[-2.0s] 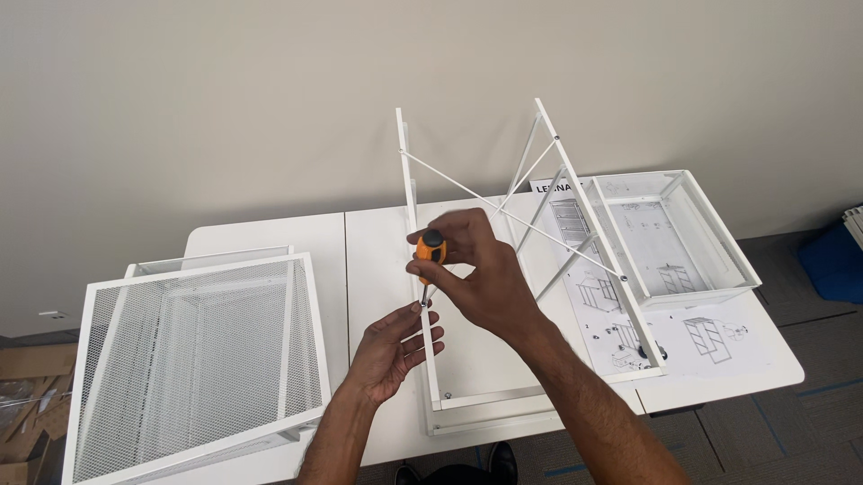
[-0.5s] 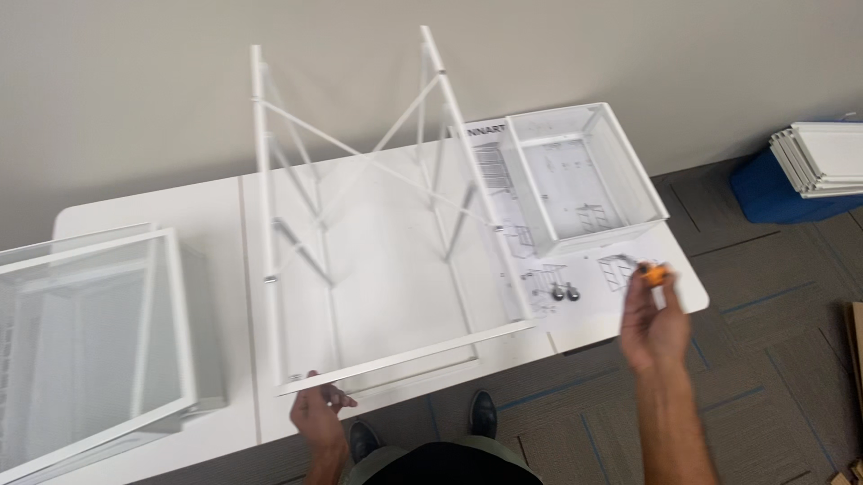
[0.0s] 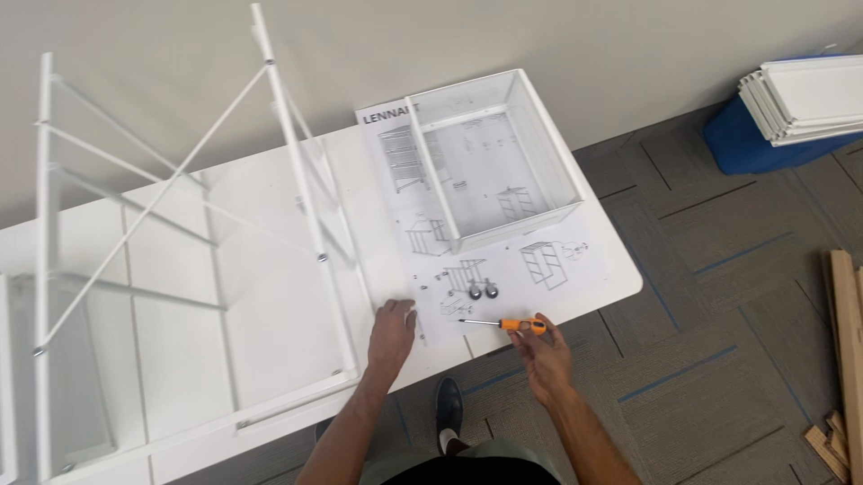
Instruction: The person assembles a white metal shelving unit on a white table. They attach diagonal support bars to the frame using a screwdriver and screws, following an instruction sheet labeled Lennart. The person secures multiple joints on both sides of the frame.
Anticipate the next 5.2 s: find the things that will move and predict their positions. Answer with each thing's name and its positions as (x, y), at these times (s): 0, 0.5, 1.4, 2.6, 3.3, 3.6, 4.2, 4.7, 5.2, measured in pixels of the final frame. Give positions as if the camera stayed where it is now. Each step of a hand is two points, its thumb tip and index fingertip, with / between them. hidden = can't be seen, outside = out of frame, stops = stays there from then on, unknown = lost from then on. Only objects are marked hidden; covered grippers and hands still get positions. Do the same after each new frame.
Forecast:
orange and black screwdriver: (512, 325) (515, 323) (435, 334) (430, 230) (195, 193) (141, 130) outside outside outside
small metal screw: hidden hidden (381, 341) (405, 228) (126, 206) (56, 153) outside outside outside
left hand: (411, 311)/(410, 304) (421, 292)/(422, 292) (381, 357)/(372, 336) (24, 460)/(77, 470) (60, 123)/(91, 135) (116, 127)/(137, 139) (114, 131)/(130, 144) stops
right hand: (526, 326)/(541, 317) (530, 324)/(537, 309) (450, 338)/(460, 319) (445, 234)/(436, 214) (199, 194)/(239, 160) (146, 116)/(193, 92) outside outside outside

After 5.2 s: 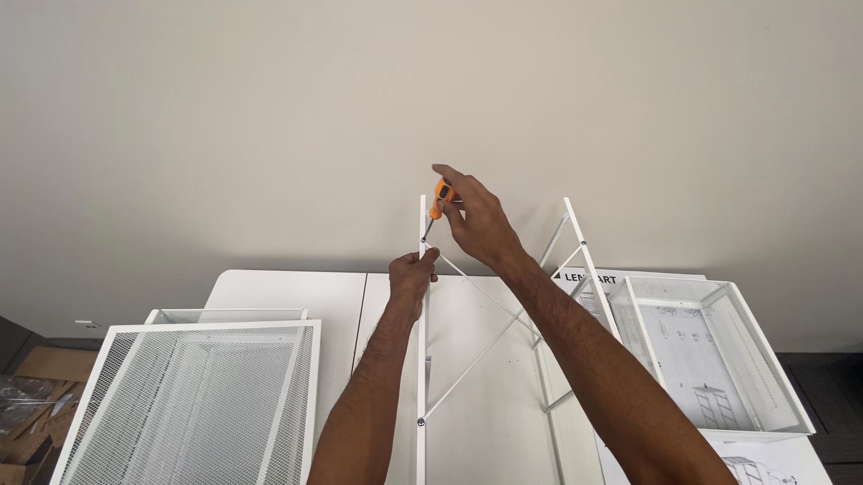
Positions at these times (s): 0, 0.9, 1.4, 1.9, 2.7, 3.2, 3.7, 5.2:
orange and black screwdriver: (438, 206) (424, 199) (424, 202) (425, 199) (421, 201) (417, 202) (424, 207) (424, 200)
right hand: (442, 202)/(435, 166) (418, 196)/(419, 153) (423, 187)/(414, 161) (410, 182)/(414, 159) (412, 181)/(407, 166) (418, 182)/(406, 169) (417, 181)/(412, 167) (406, 192)/(414, 169)

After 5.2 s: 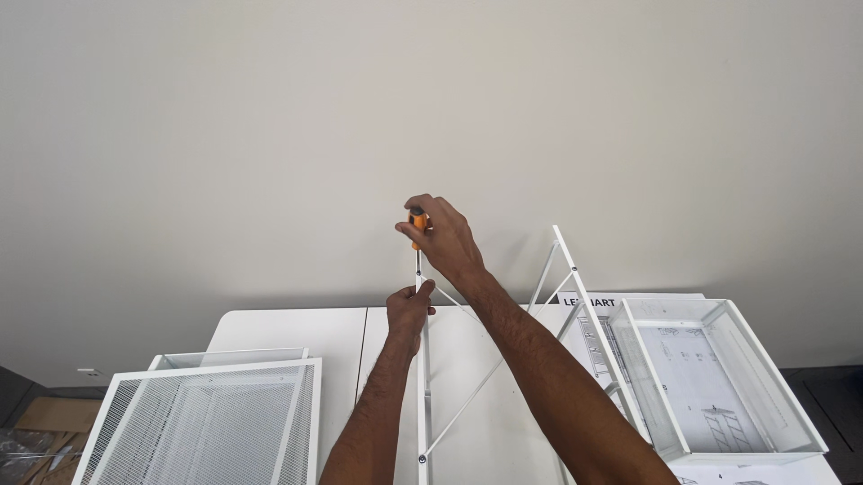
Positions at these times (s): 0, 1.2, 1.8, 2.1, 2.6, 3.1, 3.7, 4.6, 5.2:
right hand: (401, 227)/(407, 206) (404, 228)/(402, 207) (403, 224)/(401, 207) (411, 222)/(405, 204) (401, 228)/(405, 198) (403, 232)/(411, 209) (408, 229)/(403, 205) (423, 221)/(409, 202) (422, 215)/(412, 206)

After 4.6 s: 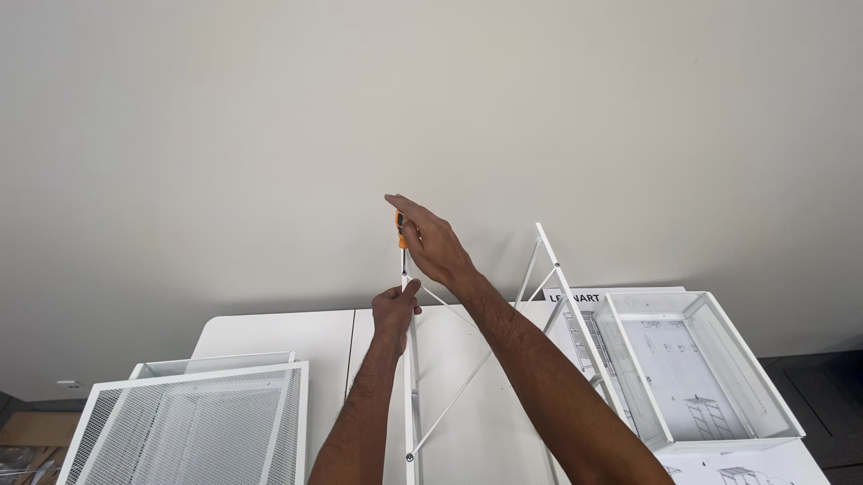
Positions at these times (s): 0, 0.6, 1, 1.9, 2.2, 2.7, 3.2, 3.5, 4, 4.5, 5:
right hand: (406, 220)/(391, 201) (405, 214)/(395, 206) (392, 225)/(395, 211) (408, 212)/(398, 204) (395, 221)/(393, 204) (398, 222)/(389, 205) (394, 223)/(397, 199) (398, 228)/(389, 204) (393, 231)/(395, 213) stops

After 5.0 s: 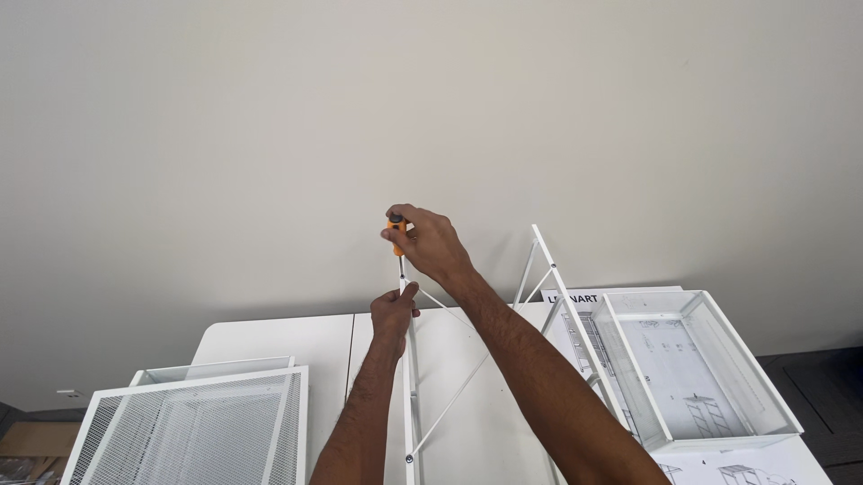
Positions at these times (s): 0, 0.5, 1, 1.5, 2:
orange and black screwdriver: (398, 241) (395, 245) (400, 238) (404, 238) (506, 212)
right hand: (386, 231)/(389, 213) (394, 233)/(379, 211) (393, 231)/(392, 205) (392, 232)/(401, 213) (530, 199)/(541, 199)

